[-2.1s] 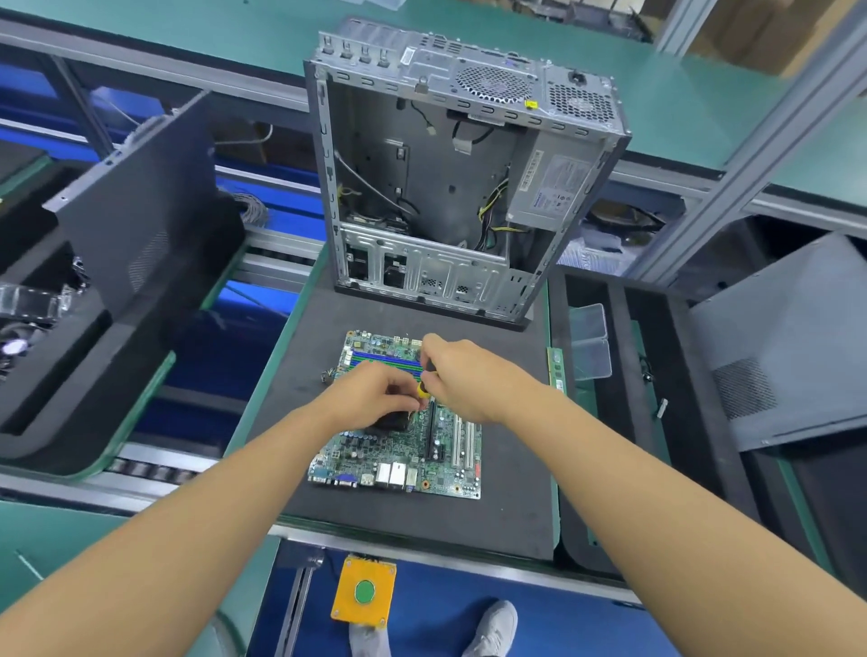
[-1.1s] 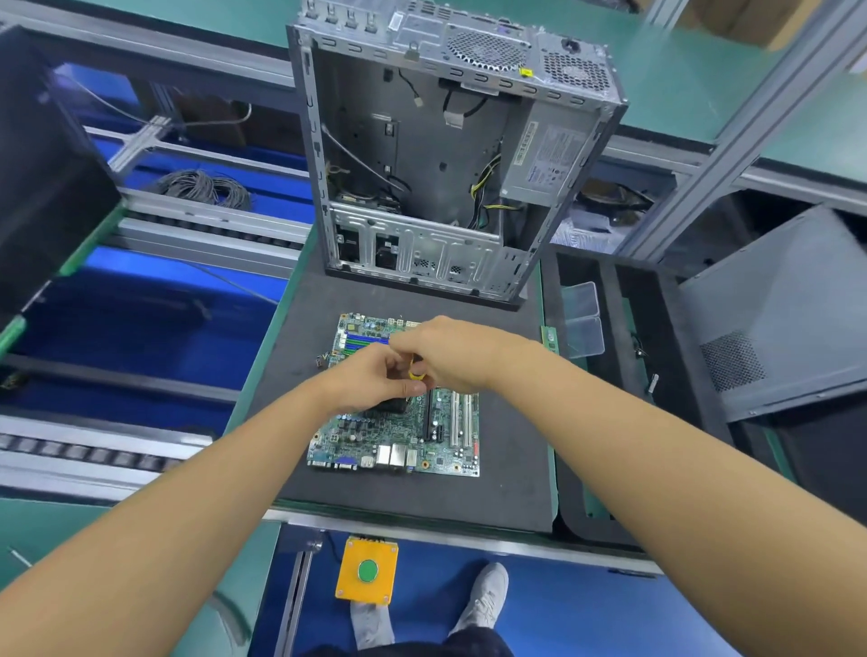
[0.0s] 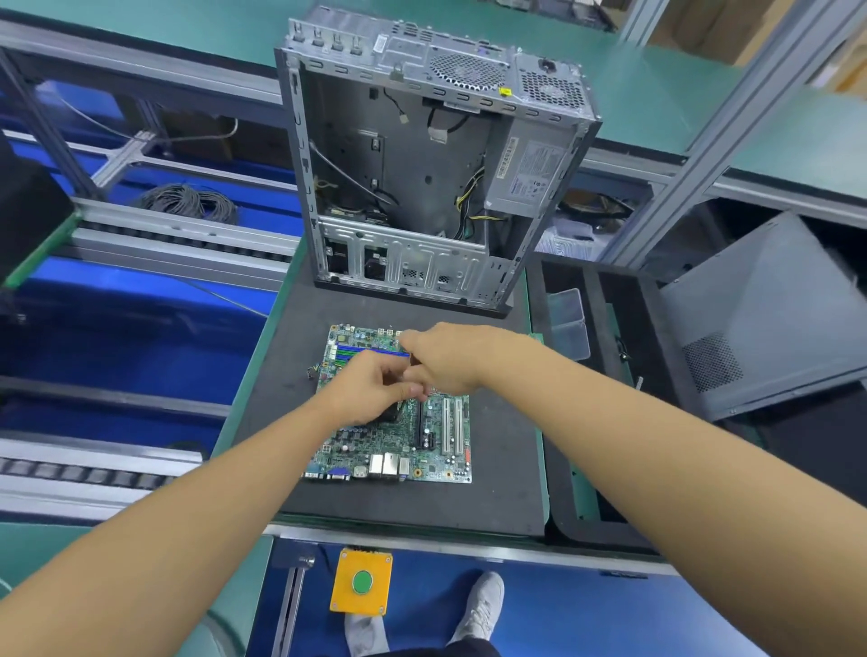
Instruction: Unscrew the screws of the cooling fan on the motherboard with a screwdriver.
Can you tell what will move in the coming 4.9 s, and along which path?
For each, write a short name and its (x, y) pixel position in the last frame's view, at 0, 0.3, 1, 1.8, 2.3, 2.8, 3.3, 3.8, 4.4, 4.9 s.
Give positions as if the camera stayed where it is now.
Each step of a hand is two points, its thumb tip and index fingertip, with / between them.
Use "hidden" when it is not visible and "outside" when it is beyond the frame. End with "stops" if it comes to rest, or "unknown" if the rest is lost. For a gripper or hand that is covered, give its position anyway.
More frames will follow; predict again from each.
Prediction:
yellow-handled screwdriver: hidden hidden (405, 345) (402, 376) (411, 380) (408, 387) (414, 381) (383, 323) (346, 330) (320, 333)
left hand: (419, 391)/(426, 391) (426, 387)/(429, 378) (417, 384)/(416, 390) (409, 385)/(419, 381) (420, 393)/(414, 399) (411, 416)/(407, 401) (401, 400)/(384, 410) (335, 391)/(330, 360) (331, 378)/(333, 372) (334, 378)/(334, 375)
right hand: (408, 371)/(420, 363) (415, 373)/(419, 370) (412, 366)/(419, 368) (414, 371)/(414, 359) (398, 364)/(423, 364) (405, 373)/(407, 377) (435, 361)/(422, 369) (377, 323)/(380, 320) (341, 321)/(349, 317) (311, 323)/(317, 317)

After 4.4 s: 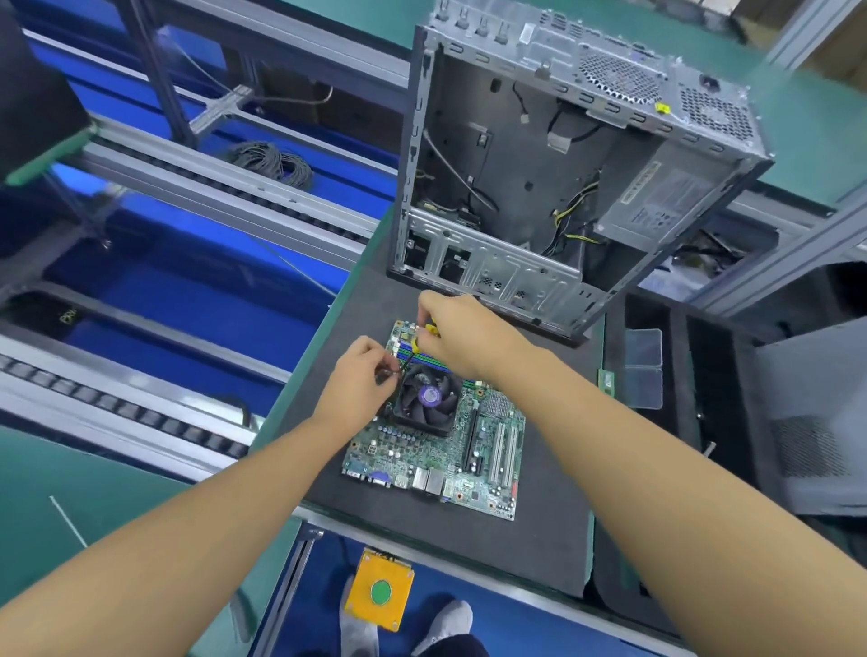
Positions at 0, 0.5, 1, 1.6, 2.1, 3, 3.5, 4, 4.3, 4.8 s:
yellow-handled screwdriver: (423, 337) (396, 336) (397, 349) (415, 333) (394, 336) (400, 335) (405, 333) (409, 331) (398, 319) (409, 334)
left hand: (390, 377)/(394, 372) (392, 378)/(393, 375) (397, 371)/(392, 374) (395, 369)/(391, 377) (397, 371)/(390, 375) (399, 371)/(394, 371) (416, 343)/(409, 357) (422, 342)/(429, 340) (405, 350)/(420, 345) (420, 343)/(427, 340)
right hand: (420, 328)/(428, 325) (389, 323)/(396, 319) (372, 320)/(398, 321) (419, 298)/(426, 310) (402, 323)/(407, 316) (406, 330)/(413, 322) (387, 310)/(408, 305) (408, 309)/(424, 317) (384, 327)/(402, 317) (415, 302)/(420, 316)

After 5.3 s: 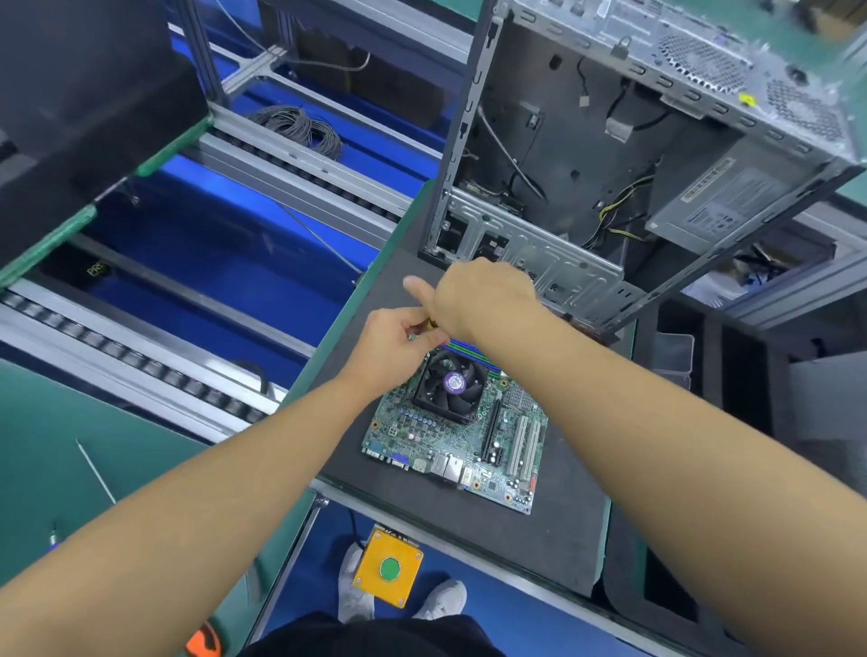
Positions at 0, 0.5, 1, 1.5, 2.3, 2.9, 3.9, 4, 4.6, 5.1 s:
yellow-handled screwdriver: (432, 324) (430, 296) (437, 320) (425, 302) (438, 340) (430, 353) (426, 349) (415, 358) stops
left hand: (443, 332)/(448, 337) (430, 336)/(450, 328) (447, 332)/(449, 337) (440, 324)/(437, 332) (434, 364)/(447, 359) (421, 366)/(439, 360) (425, 369)/(441, 367) (425, 372)/(432, 372) (423, 376)/(442, 378) (423, 369)/(431, 373)
right hand: (420, 282)/(460, 302) (416, 313)/(442, 317) (449, 296)/(455, 298) (412, 312)/(429, 307) (426, 340)/(432, 331) (427, 352)/(430, 348) (425, 355)/(427, 352) (426, 356)/(420, 357) (425, 361)/(420, 363) (427, 353)/(426, 352)

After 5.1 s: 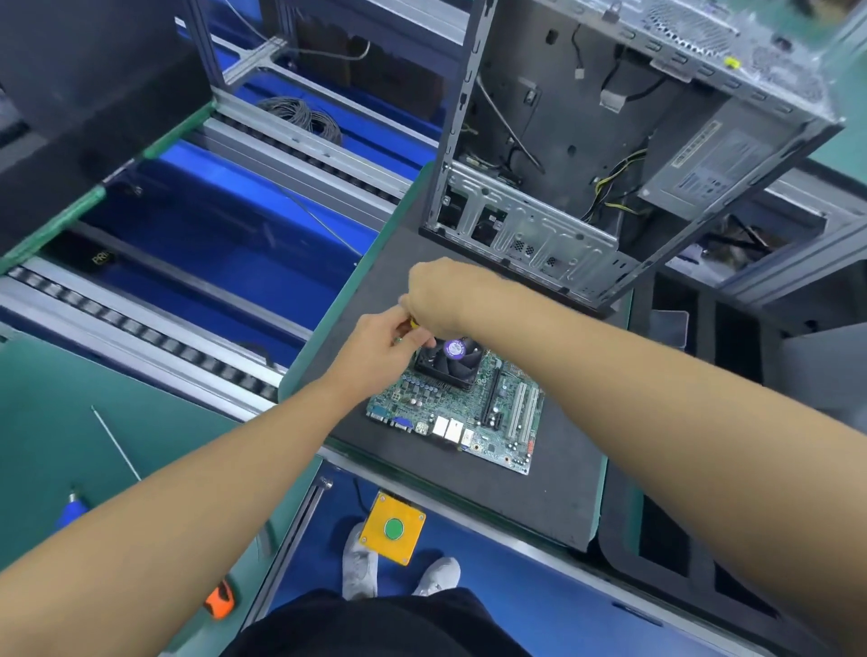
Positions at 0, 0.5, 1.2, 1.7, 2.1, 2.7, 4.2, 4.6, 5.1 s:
yellow-handled screwdriver: (413, 322) (421, 317) (427, 320) (424, 320) (421, 321) (423, 319) (547, 344) (513, 377) (563, 365)
left hand: (425, 331)/(432, 334) (426, 327)/(433, 343) (430, 329)/(440, 333) (435, 332)/(441, 335) (434, 331)/(436, 335) (432, 333)/(445, 331) (477, 405)/(485, 336) (477, 409)/(488, 340) (487, 406)/(496, 343)
right hand: (429, 313)/(428, 313) (420, 312)/(417, 294) (435, 309)/(430, 300) (427, 320)/(422, 298) (445, 318)/(419, 311) (446, 316)/(420, 311) (562, 341)/(569, 350) (519, 391)/(524, 379) (569, 384)/(570, 376)

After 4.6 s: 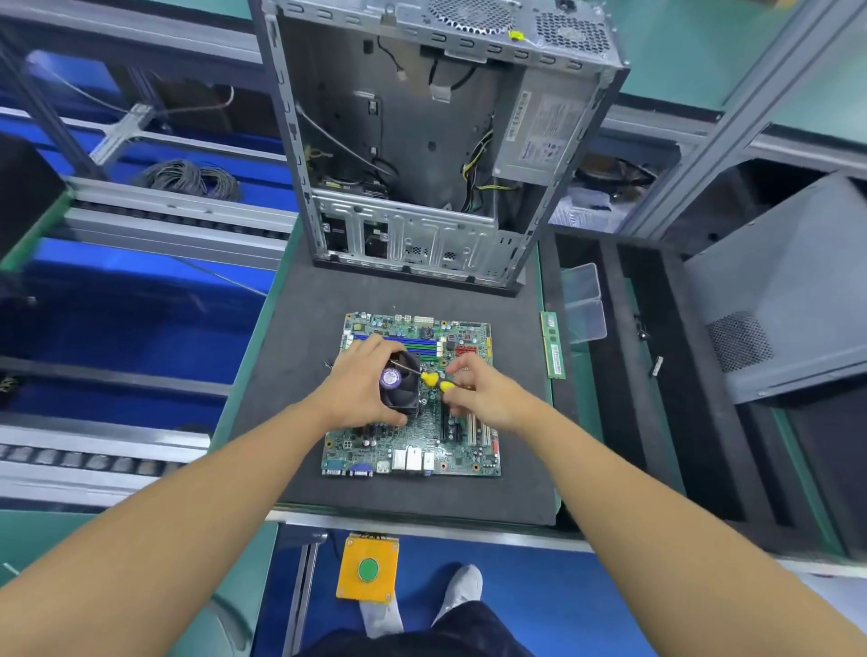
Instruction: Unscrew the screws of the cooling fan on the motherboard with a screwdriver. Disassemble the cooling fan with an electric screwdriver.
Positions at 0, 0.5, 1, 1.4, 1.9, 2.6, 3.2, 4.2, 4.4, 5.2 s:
yellow-handled screwdriver: (433, 381) (480, 352) (474, 294) (470, 304) (495, 310) stops
blue electric screwdriver: hidden hidden hidden hidden hidden hidden outside (332, 429) (421, 371) (460, 301)
left hand: (409, 423)/(403, 351) (417, 418)/(411, 352) (441, 404)/(426, 352) (437, 363)/(430, 358) (341, 323)/(355, 338) outside outside (279, 351)/(298, 371) (367, 304)/(387, 324) (446, 403)/(415, 341)
right hand: (444, 393)/(446, 379) (491, 370)/(490, 361) (485, 298)/(479, 294) (479, 321)/(471, 300) (357, 330)/(352, 344) outside outside (289, 386)/(287, 421) (394, 318)/(397, 370) (452, 268)/(438, 299)

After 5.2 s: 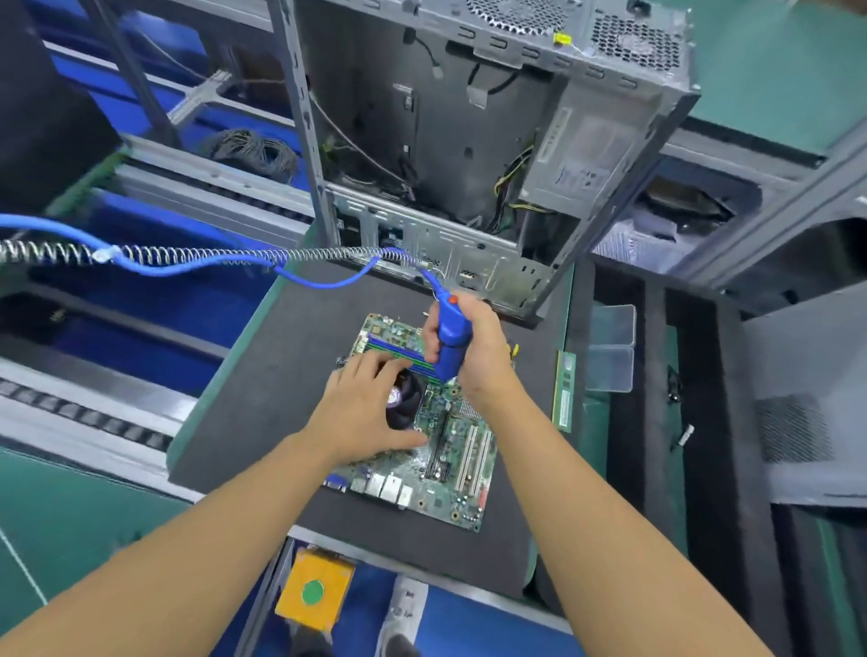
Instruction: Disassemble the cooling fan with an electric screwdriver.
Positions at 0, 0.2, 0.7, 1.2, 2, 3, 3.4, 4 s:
blue electric screwdriver: (452, 336) (449, 341) (459, 347) (448, 350) (437, 355) (439, 358) (439, 354) (436, 352)
right hand: (450, 297)/(429, 328) (443, 308)/(432, 343) (458, 315)/(439, 345) (447, 317)/(429, 345) (440, 325)/(429, 349) (433, 324)/(420, 354) (433, 320)/(422, 352) (427, 319)/(418, 354)

